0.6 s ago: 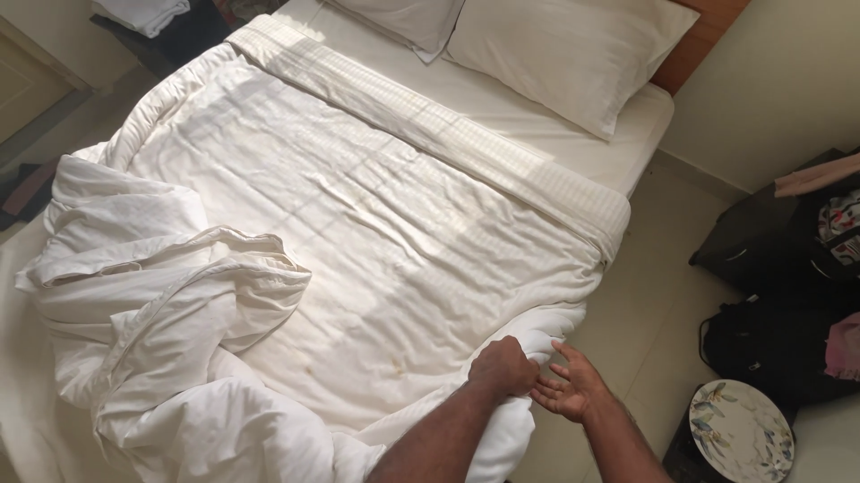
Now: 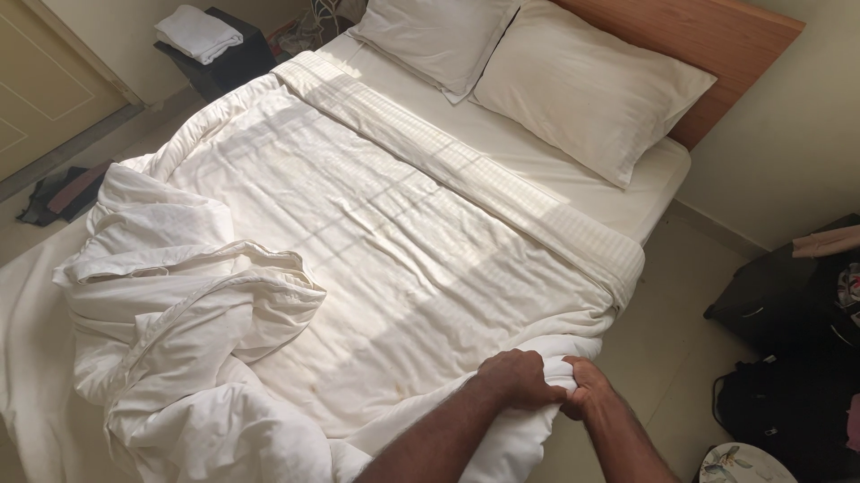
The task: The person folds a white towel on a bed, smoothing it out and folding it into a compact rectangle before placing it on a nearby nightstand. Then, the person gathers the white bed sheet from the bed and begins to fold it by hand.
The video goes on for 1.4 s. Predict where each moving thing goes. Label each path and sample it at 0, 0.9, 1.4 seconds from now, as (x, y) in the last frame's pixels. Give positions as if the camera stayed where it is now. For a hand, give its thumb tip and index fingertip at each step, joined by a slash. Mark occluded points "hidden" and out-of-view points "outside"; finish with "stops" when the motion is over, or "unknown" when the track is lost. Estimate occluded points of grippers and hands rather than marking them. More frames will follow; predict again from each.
white bed sheet: (383, 288) (362, 282) (350, 266)
left hand: (566, 399)/(535, 381) (565, 295)/(555, 314) (525, 207)/(523, 218)
right hand: (558, 358)/(546, 366) (531, 331)/(536, 312) (574, 232)/(537, 258)

